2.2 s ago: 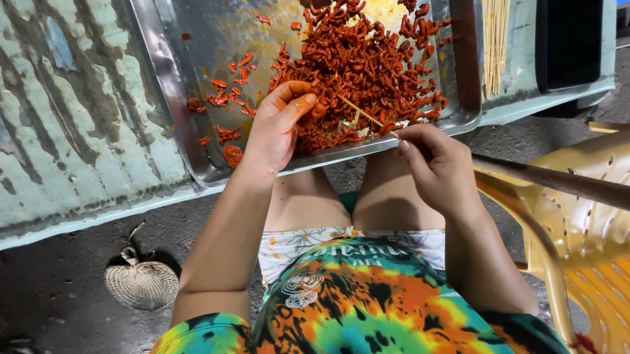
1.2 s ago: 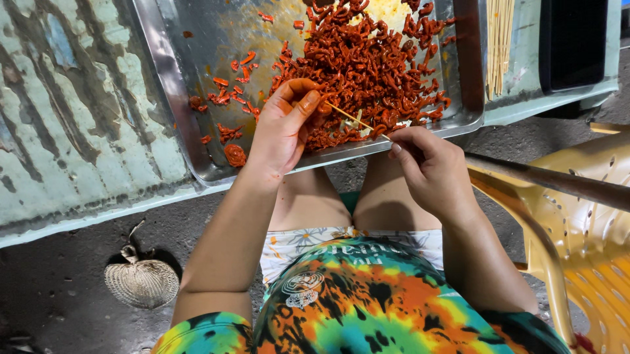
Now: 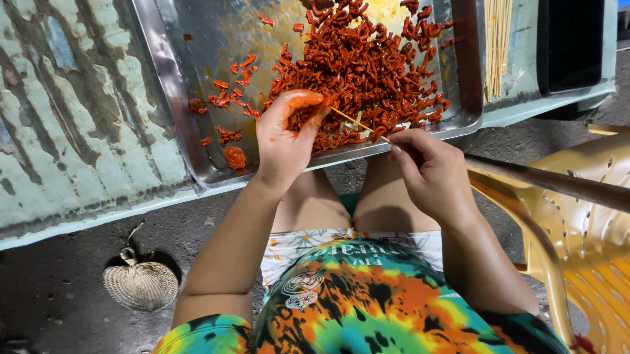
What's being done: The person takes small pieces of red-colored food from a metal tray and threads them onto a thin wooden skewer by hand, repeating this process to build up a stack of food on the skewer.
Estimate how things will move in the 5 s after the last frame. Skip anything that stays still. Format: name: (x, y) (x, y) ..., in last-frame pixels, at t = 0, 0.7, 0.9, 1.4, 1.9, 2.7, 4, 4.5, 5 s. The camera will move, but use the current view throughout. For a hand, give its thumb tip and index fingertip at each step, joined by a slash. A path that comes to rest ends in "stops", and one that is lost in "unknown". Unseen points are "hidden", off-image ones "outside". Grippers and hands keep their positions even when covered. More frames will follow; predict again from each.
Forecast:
thin wooden skewer: (360, 124) (364, 123) (364, 124) (364, 123) (363, 123) (359, 124) (350, 114) (420, 88) (443, 80)
small curled red food piece: (328, 101) (331, 101) (332, 102) (329, 101) (334, 102) (345, 110) (363, 124) (435, 106) (455, 101)
heap of red food pieces: (358, 76) (358, 76) (358, 76) (358, 76) (358, 76) (358, 76) (358, 76) (369, 86) (376, 84)
left hand: (323, 112)/(317, 98) (325, 107)/(328, 97) (327, 106)/(329, 97) (313, 98)/(316, 90) (319, 106)/(319, 93) (337, 116)/(340, 107) (361, 125)/(363, 119) (360, 69)/(338, 21) (403, 42)/(412, 26)
right hand: (396, 148)/(394, 139) (400, 149)/(397, 140) (398, 148)/(396, 139) (401, 150)/(398, 138) (400, 150)/(398, 139) (394, 149)/(394, 139) (385, 144)/(384, 142) (444, 127)/(441, 123) (462, 124)/(459, 120)

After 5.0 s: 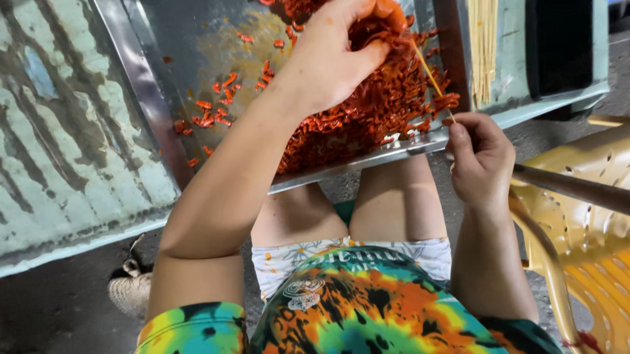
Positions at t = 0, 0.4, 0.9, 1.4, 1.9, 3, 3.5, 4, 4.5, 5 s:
thin wooden skewer: (434, 82) (410, 86) (385, 98) (395, 95) (398, 98) (368, 100) (363, 110) (354, 115) (344, 121) (330, 135)
small curled red food piece: (446, 102) (426, 106) (403, 115) (412, 112) (415, 114) (385, 117) (381, 126) (372, 129) (364, 136) (352, 148)
heap of red food pieces: (364, 87) (350, 98) stops
left hand: (390, 45)/(399, 29) (298, 132)/(314, 113) (291, 125)/(285, 113) (333, 80)/(332, 67) (331, 65)/(330, 58) (266, 136)/(265, 121) (286, 120)/(286, 112) (299, 128)/(297, 118) (295, 125)/(297, 116) (277, 121)/(283, 109)
right hand: (454, 125)/(451, 120) (438, 127)/(436, 121) (418, 131)/(417, 126) (427, 130)/(427, 127) (430, 133)/(429, 129) (404, 136)/(404, 129) (400, 145)/(399, 136) (392, 148)/(389, 139) (385, 149)/(379, 142) (376, 162)/(370, 153)

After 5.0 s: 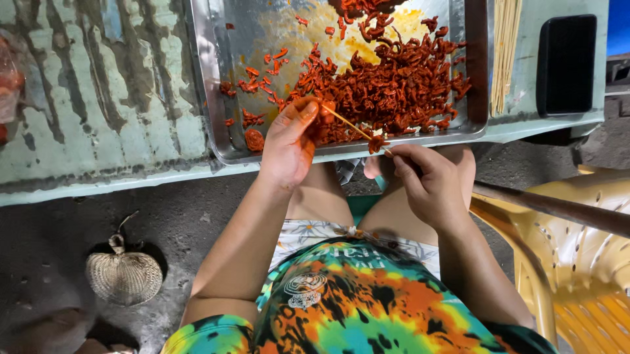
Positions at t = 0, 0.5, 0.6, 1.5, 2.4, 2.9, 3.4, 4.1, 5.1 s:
thin wooden skewer: (356, 129) (360, 130) (361, 129) (404, 109) (415, 104) (417, 103) (407, 107) (394, 113) (397, 114)
small curled red food piece: (376, 144) (379, 144) (380, 145) (420, 126) (430, 122) (431, 122) (423, 126) (409, 129) (413, 130)
left hand: (309, 108)/(316, 98) (316, 112)/(319, 100) (317, 112)/(320, 100) (274, 111)/(275, 86) (351, 71)/(345, 50) (301, 117)/(313, 102) (314, 119)/(310, 109) (293, 113)/(289, 109) (297, 105)/(293, 99)
right hand: (397, 159)/(393, 150) (400, 160)/(395, 151) (402, 160)/(397, 151) (437, 144)/(432, 137) (446, 141)/(442, 135) (446, 139)/(444, 133) (437, 142)/(435, 136) (427, 144)/(426, 137) (431, 147)/(428, 139)

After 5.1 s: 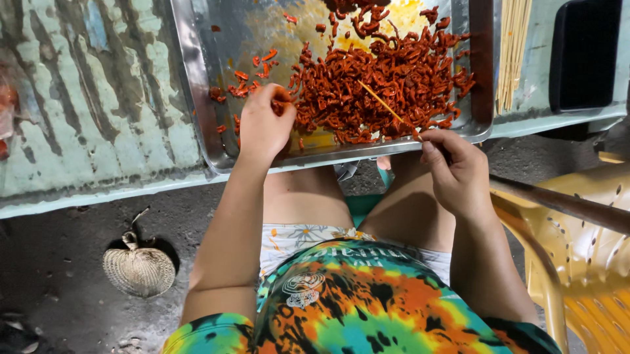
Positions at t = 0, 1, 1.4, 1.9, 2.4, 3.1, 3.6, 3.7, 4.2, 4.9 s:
thin wooden skewer: (391, 111) (399, 109) (427, 92) (474, 88) (484, 85) (456, 88) (429, 105) (430, 101) (429, 98) (421, 101)
small curled red food piece: (408, 128) (416, 127) (442, 115) (482, 118) (490, 114) (464, 117) (439, 129) (440, 124) (438, 124) (430, 124)
heap of red food pieces: (374, 87) (374, 87) (374, 87) (368, 88) (357, 90) (364, 100) (366, 106) (363, 102) (363, 103) (357, 105)
left hand: (289, 105)/(284, 99) (301, 88)/(300, 85) (333, 119)/(327, 95) (401, 108)/(436, 61) (381, 69)/(376, 42) (325, 86)/(333, 69) (348, 112)/(350, 66) (343, 120)/(345, 81) (338, 76)/(352, 60) (321, 115)/(324, 99)
right hand: (426, 145)/(423, 137) (433, 144)/(430, 136) (455, 138)/(453, 129) (492, 138)/(493, 130) (497, 135)/(498, 128) (474, 137)/(474, 130) (449, 141)/(449, 137) (448, 141)/(449, 137) (446, 138)/(445, 135) (437, 140)/(439, 135)

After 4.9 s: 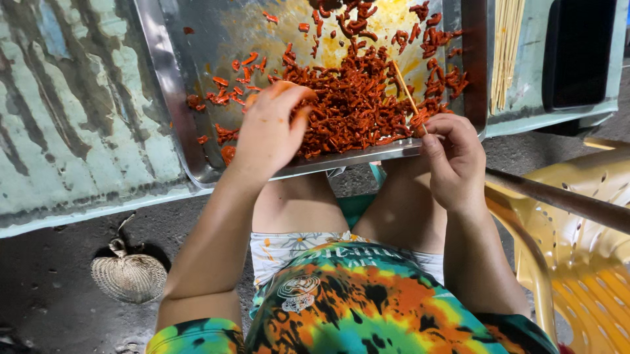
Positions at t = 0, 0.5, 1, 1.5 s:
thin wooden skewer: (409, 96) (407, 103) (392, 106) (409, 126)
small curled red food piece: (419, 120) (417, 125) (408, 126) (421, 144)
left hand: (308, 114)/(311, 98) (334, 111)/(331, 105) (298, 108)/(303, 95) (299, 110)/(298, 99)
right hand: (427, 136)/(429, 130) (426, 140)/(424, 136) (422, 148)/(419, 137) (434, 165)/(432, 155)

